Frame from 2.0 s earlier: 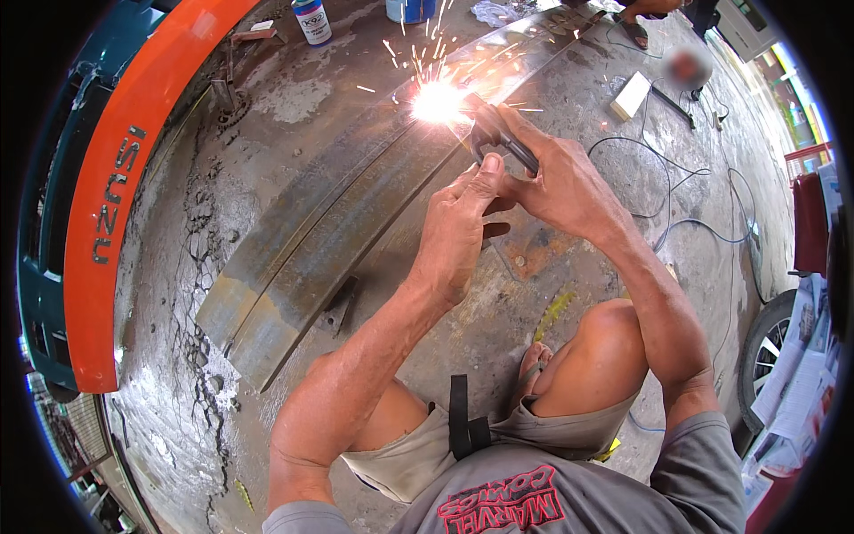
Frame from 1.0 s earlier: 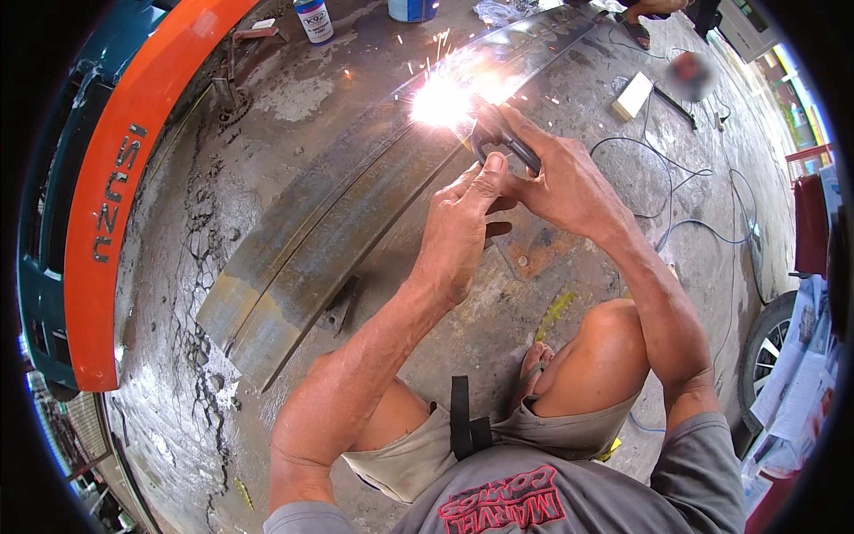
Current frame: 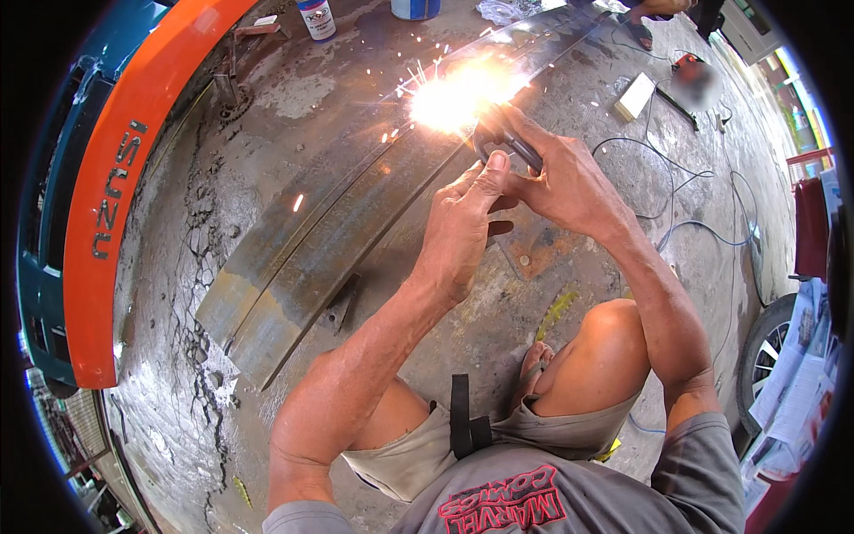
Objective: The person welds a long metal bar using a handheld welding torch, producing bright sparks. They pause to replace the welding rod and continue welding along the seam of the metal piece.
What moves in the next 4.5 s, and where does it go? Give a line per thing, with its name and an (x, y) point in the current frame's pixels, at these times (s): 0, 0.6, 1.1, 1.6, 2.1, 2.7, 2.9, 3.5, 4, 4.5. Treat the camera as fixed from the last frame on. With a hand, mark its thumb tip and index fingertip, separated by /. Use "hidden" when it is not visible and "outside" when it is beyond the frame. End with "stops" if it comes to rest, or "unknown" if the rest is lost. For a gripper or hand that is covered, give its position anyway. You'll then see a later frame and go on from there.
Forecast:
black welding electrode holder: (506, 138) (506, 143) (485, 147) (465, 156) (459, 159) stops
short welding rod stub: hidden hidden (433, 115) (407, 129) hidden hidden hidden hidden hidden hidden
left hand: (494, 151)/(523, 188) (489, 148)/(522, 183) (536, 214)/(516, 232) (519, 227)/(503, 239) (514, 225)/(501, 239) (513, 228)/(499, 239) (512, 229)/(498, 241) stops
right hand: (500, 176)/(510, 107) (496, 173)/(505, 107) (505, 210)/(504, 126) (485, 221)/(486, 135) (482, 221)/(480, 136) (482, 220)/(478, 139) (480, 220)/(476, 136) (478, 219)/(476, 134) (473, 221)/(471, 136) (474, 223)/(470, 139)

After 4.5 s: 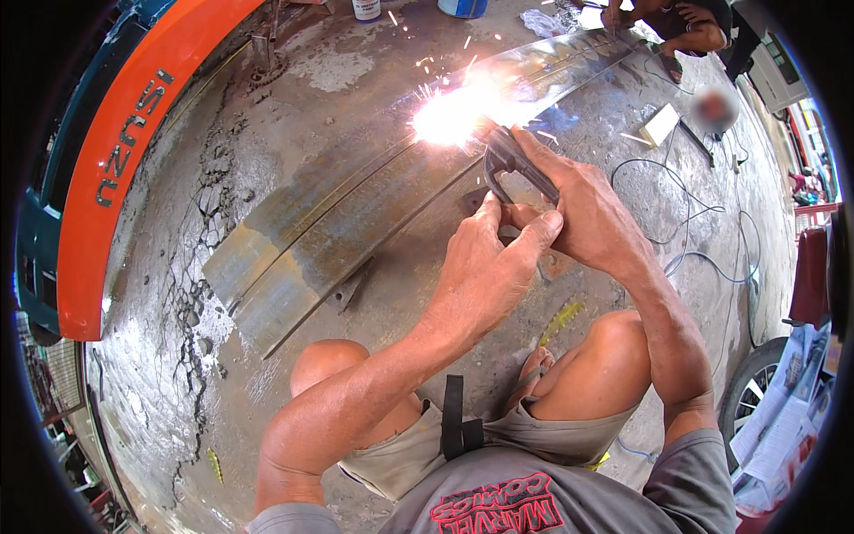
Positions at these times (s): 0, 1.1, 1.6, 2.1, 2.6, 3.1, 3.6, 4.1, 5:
black welding electrode holder: (506, 151) (498, 155) (498, 151) (495, 150) (495, 151) (491, 153) (494, 154) (525, 120) (467, 176)
short welding rod stub: hidden hidden hidden hidden hidden hidden hidden (458, 79) (404, 145)
left hand: (550, 217)/(531, 229) (548, 223)/(527, 229) (544, 216)/(524, 226) (541, 215)/(522, 226) (545, 212)/(526, 223) (541, 210)/(524, 221) (538, 210)/(523, 217) (573, 228)/(542, 194) (529, 290)/(483, 242)
right hand: (513, 211)/(520, 131) (510, 215)/(514, 137) (515, 208)/(512, 131) (511, 207)/(510, 134) (503, 205)/(507, 128) (502, 205)/(506, 130) (505, 211)/(503, 127) (523, 195)/(545, 107) (503, 228)/(492, 160)

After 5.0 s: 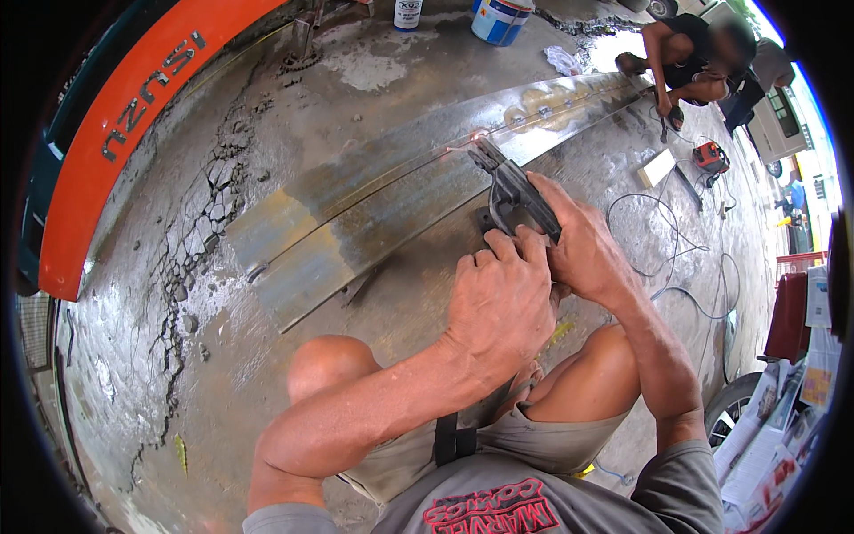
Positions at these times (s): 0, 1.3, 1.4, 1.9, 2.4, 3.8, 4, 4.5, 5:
black welding electrode holder: (511, 186) (503, 190) (501, 191) (500, 194) (502, 197) (497, 195) stops
left hand: (553, 292)/(519, 245) (548, 286)/(508, 253) (547, 287)/(507, 255) (547, 286)/(507, 258) (546, 286)/(507, 255) (541, 282)/(503, 251) stops
right hand: (535, 236)/(533, 176) (514, 229)/(514, 180) (512, 229)/(513, 178) (512, 234)/(518, 174) (509, 237)/(515, 178) (507, 227)/(507, 177) stops

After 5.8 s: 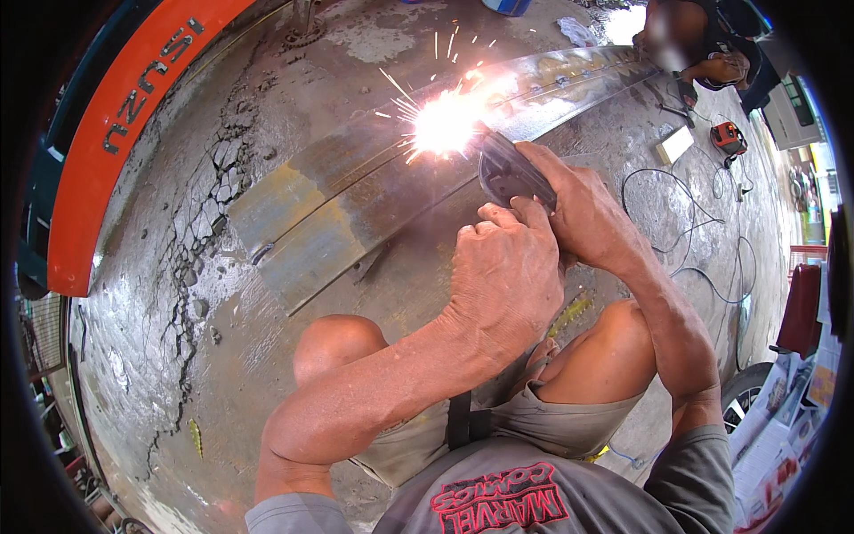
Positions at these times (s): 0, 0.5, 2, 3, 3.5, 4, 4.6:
black welding electrode holder: (506, 164) (502, 167) (497, 166) (495, 168) (493, 168) (672, 96) (676, 281)
left hand: (552, 256)/(513, 224) (548, 256)/(510, 225) (544, 254)/(504, 224) (541, 253)/(503, 227) (537, 252)/(499, 220) (610, 286)/(631, 213) (611, 319)/(607, 268)

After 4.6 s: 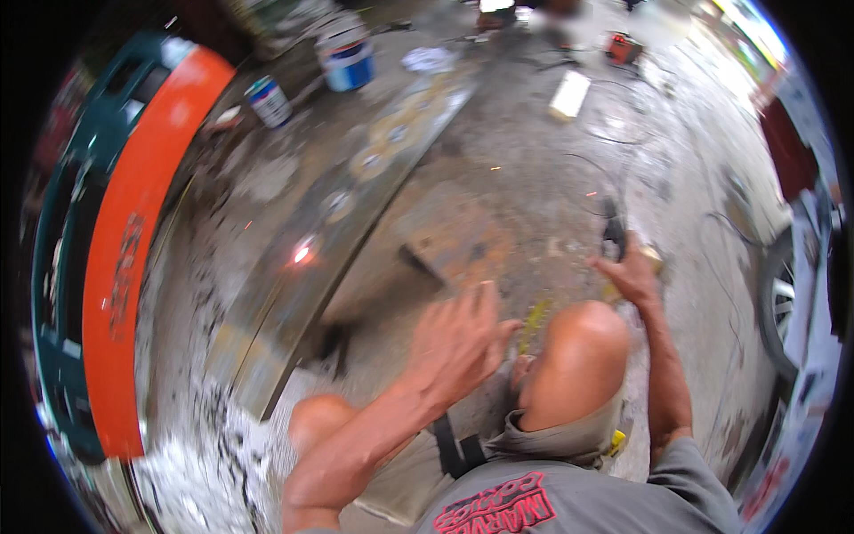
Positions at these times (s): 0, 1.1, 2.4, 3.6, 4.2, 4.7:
black welding electrode holder: (614, 231) (552, 165) (557, 213) (602, 203) (496, 214) (438, 236)
long grey welding rod: hidden hidden hidden (472, 104) (263, 198) (255, 235)
left hand: (509, 330)/(479, 287) (510, 320)/(479, 294) (483, 303)/(451, 276) (501, 93)/(508, 95) (228, 178)/(250, 146) (227, 224)/(242, 191)
right hand: (591, 260)/(617, 236) (539, 195)/(567, 170) (547, 240)/(567, 224) (575, 235)/(593, 219) (504, 262)/(513, 194) (455, 283)/(449, 212)

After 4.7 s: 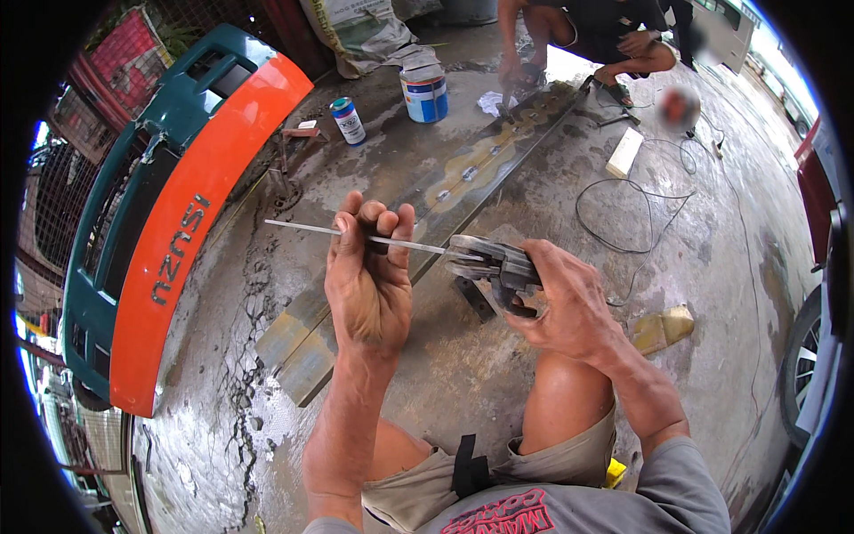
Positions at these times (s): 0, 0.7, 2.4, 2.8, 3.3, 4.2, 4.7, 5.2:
black welding electrode holder: (504, 267) (521, 266) (379, 381) (435, 363) (431, 376) (432, 416) (423, 419) (424, 411)
long grey welding rod: (358, 236) (378, 236) (293, 320) (372, 288) (354, 312) (348, 333) (339, 347) (350, 342)
left hand: (337, 222)/(353, 199) (378, 224)/(414, 228) (374, 467)/(377, 420) (397, 429)/(420, 384) (415, 413)/(431, 420) (414, 465)/(419, 465) (411, 459)/(412, 469) (399, 454)/(416, 466)
right hand: (511, 309)/(516, 249) (517, 335)/(533, 239) (386, 444)/(364, 342) (429, 431)/(443, 338) (444, 438)/(431, 348) (439, 471)/(439, 391) (420, 475)/(431, 394) (430, 470)/(449, 380)

